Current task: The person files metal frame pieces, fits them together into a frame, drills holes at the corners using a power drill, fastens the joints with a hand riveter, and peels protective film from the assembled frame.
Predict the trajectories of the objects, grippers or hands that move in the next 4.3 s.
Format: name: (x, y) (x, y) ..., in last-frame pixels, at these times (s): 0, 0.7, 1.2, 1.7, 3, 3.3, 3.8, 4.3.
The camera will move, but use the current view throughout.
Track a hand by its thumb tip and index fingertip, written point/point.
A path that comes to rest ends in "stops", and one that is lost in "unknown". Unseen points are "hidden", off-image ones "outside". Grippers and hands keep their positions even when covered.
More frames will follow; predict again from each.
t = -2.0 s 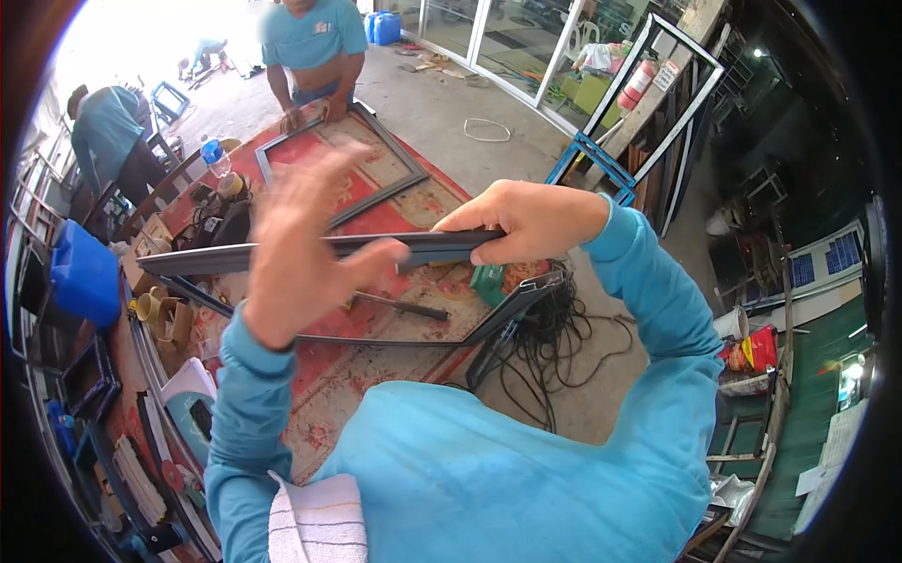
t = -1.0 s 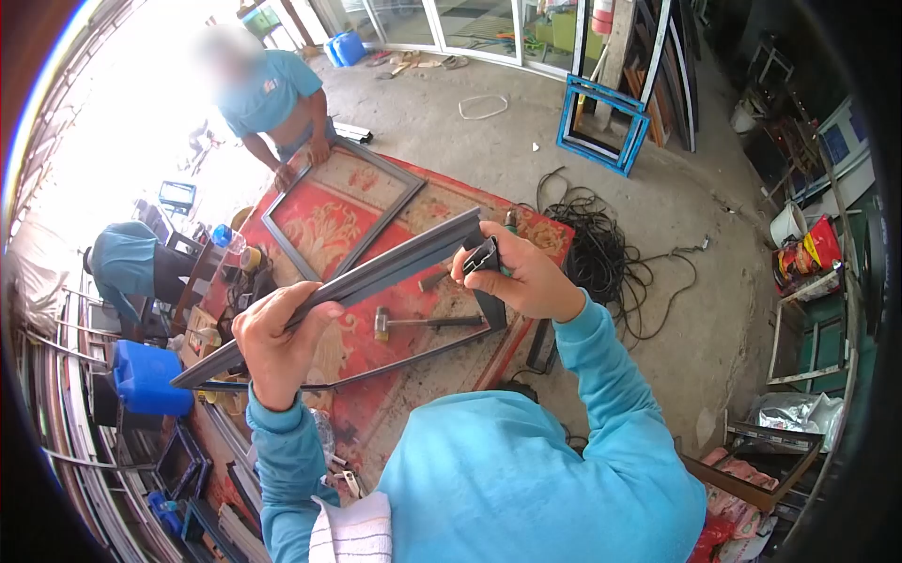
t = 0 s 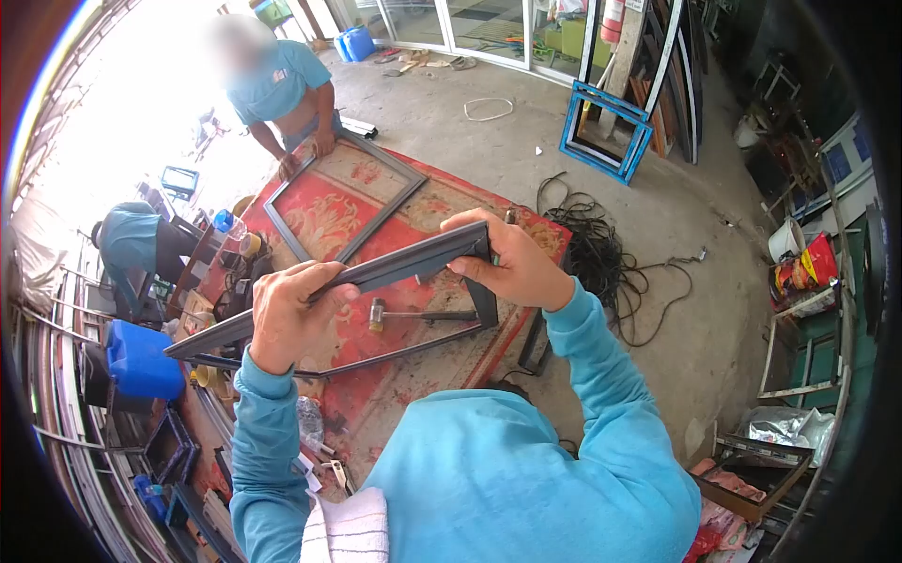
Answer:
dark gray rectangular metal frame: (352, 281) (352, 281) (348, 270) (348, 264) (348, 297) (390, 341) (389, 362) (380, 364)
left hand: (354, 291)/(337, 271) (373, 300)/(349, 287) (370, 295)/(341, 274) (373, 283)/(334, 267) (389, 409)/(403, 408) (404, 445)/(399, 445) (383, 450)/(375, 453) (358, 460)/(343, 455)
right hand: (455, 266)/(447, 230) (457, 230)/(456, 251) (451, 249)/(448, 233) (459, 230)/(448, 224) (529, 229)/(509, 229) (535, 305)/(517, 309) (525, 342)/(517, 347) (505, 387)/(509, 384)

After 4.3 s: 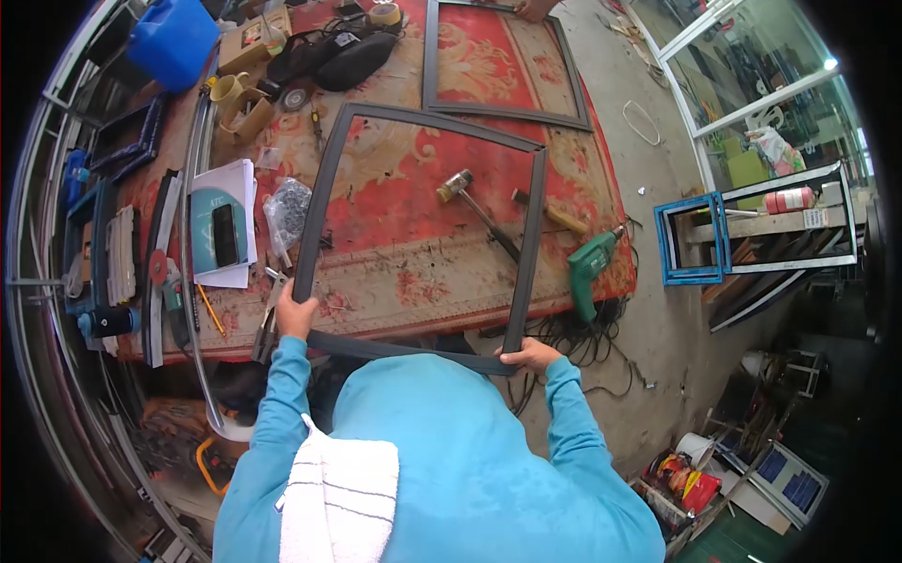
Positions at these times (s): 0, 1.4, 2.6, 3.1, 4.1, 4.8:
dark gray rectangular metal frame: (420, 232) (515, 217) (491, 227) (494, 225) (480, 227) (478, 231)
green power drill: (591, 263) (591, 263) (655, 335) (589, 268) (550, 220) (550, 220)
left hand: (312, 298)/(300, 280) (421, 308)/(439, 321) (380, 322)/(386, 334) (416, 342)/(402, 334) (394, 339)/(375, 321) (406, 334)/(392, 309)
right hand: (502, 352)/(500, 350) (445, 338)/(439, 333) (640, 343)/(645, 348) (603, 317)/(610, 281) (567, 255)/(569, 222) (439, 331)/(433, 309)

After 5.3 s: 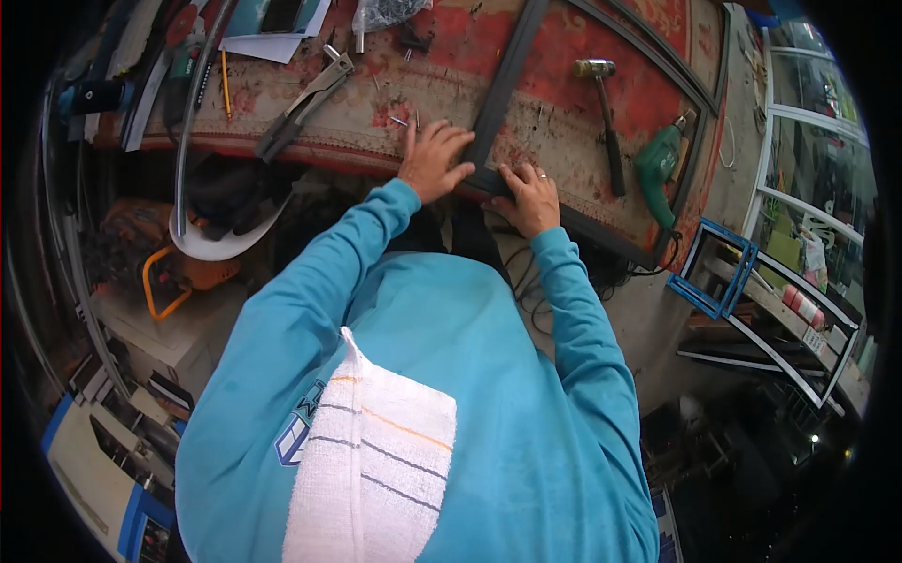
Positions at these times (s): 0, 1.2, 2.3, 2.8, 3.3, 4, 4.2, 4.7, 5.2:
dark gray rectangular metal frame: (592, 124) (590, 130) (589, 122) (583, 124) (583, 124) (583, 124) (583, 124) (569, 113) (563, 119)
green power drill: (657, 163) (657, 163) (657, 163) (657, 163) (660, 154) (659, 153) (658, 153) (643, 148) (643, 148)
left hand: (472, 170)/(469, 137) (479, 149)/(476, 109) (476, 186)/(483, 135) (477, 188)/(483, 140) (478, 188)/(482, 140) (426, 180)/(418, 132) (429, 189)/(425, 141) (449, 181)/(440, 174) (477, 177)/(472, 194)
right hand: (501, 201)/(504, 167) (497, 197)/(485, 169) (497, 197)/(485, 158) (573, 149)/(582, 127) (635, 166)/(680, 160) (634, 165)/(678, 160) (633, 165)/(678, 160) (487, 174)/(480, 123) (499, 146)/(468, 126)

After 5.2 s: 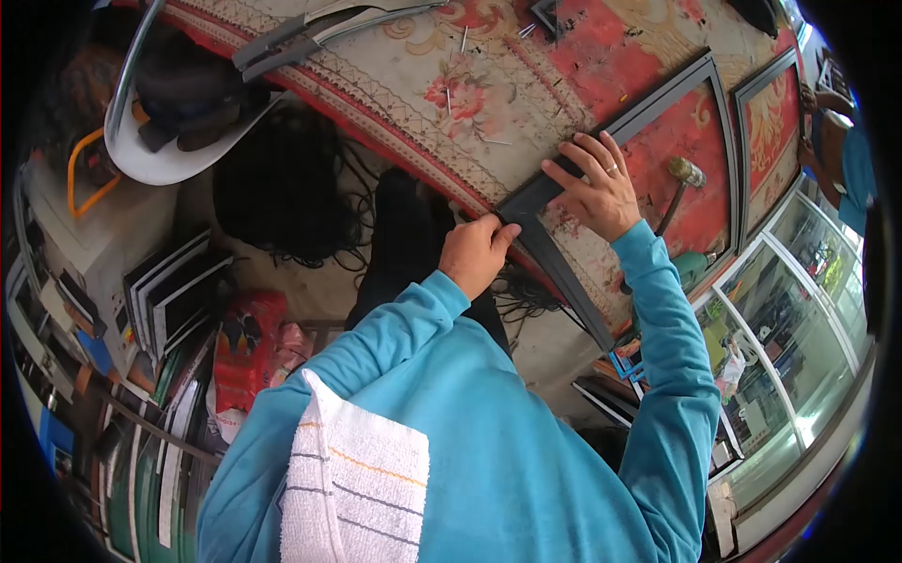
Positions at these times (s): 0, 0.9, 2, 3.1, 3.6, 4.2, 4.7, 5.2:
dark gray rectangular metal frame: (631, 204) (633, 203) (632, 221) (632, 207) (628, 205) (649, 209) stops
left hand: (518, 227)/(498, 237) (503, 231)/(491, 226) (496, 223)/(536, 177) (460, 242)/(464, 227) (490, 235)/(489, 203) (504, 244)/(560, 170) (514, 248)/(565, 189) (514, 241)/(564, 193)
right hand: (560, 203)/(546, 165) (548, 213)/(540, 169) (515, 236)/(543, 212) (514, 232)/(542, 176) (510, 229)/(540, 174) (512, 239)/(570, 173) (561, 304)/(595, 276) (654, 303)/(681, 302)

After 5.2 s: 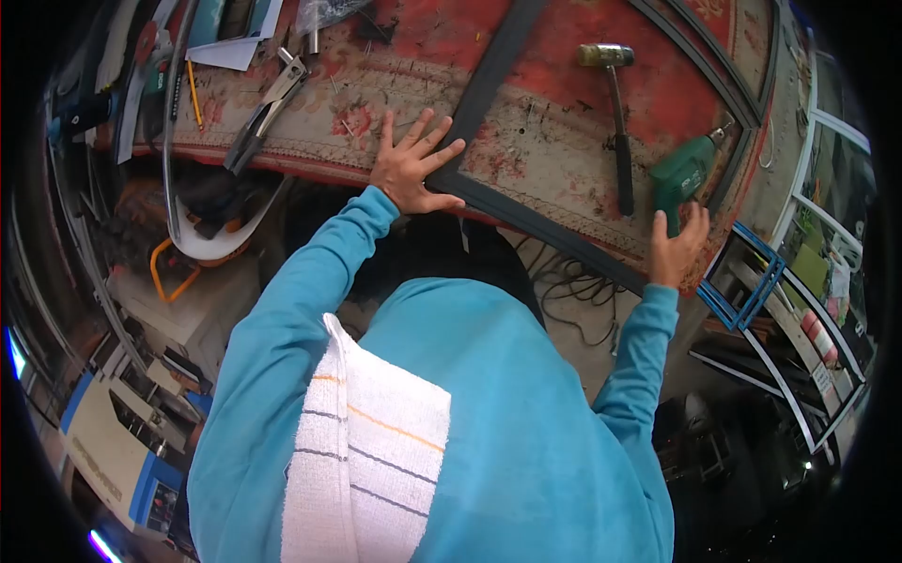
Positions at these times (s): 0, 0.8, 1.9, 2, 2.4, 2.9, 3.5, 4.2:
green power drill: (681, 172) (696, 174) (745, 373) (713, 369) (502, 300) (444, 255) (439, 246) (445, 245)
right hand: (658, 212)/(690, 196) (668, 184)/(714, 187) (724, 394)/(742, 386) (696, 398)/(721, 378) (497, 362)/(538, 290) (438, 308)/(470, 230) (432, 297)/(460, 220) (439, 297)/(465, 218)

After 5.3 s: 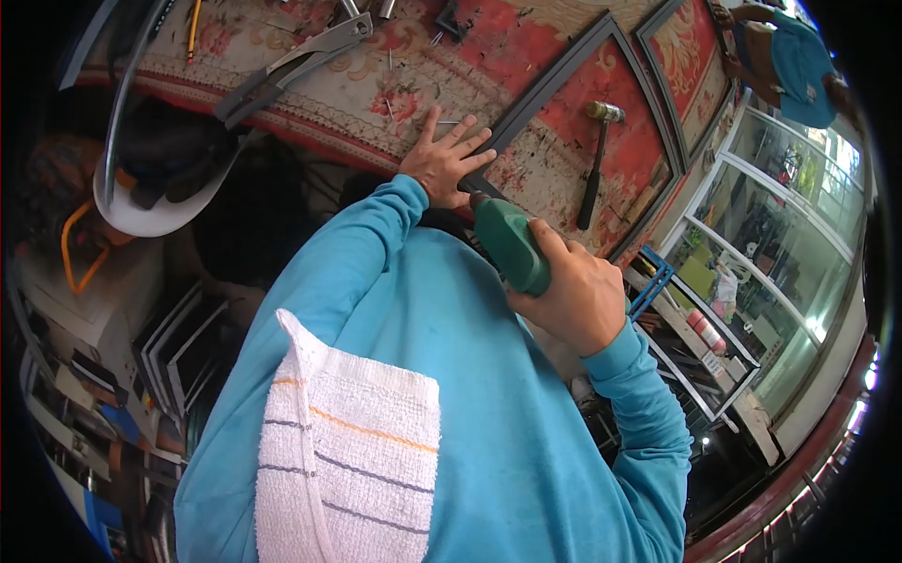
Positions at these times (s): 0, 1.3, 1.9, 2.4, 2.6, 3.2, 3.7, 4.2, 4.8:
green power drill: (510, 245) (512, 238) (537, 233) (531, 231) (530, 230) (531, 225) (535, 214) (526, 213) (520, 214)
right hand: (518, 295)/(538, 224) (521, 285)/(535, 219) (547, 274)/(563, 215) (540, 269)/(555, 213) (540, 268)/(555, 212) (540, 263)/(557, 208) (546, 248)/(557, 195) (539, 253)/(550, 200) (534, 251)/(541, 200)

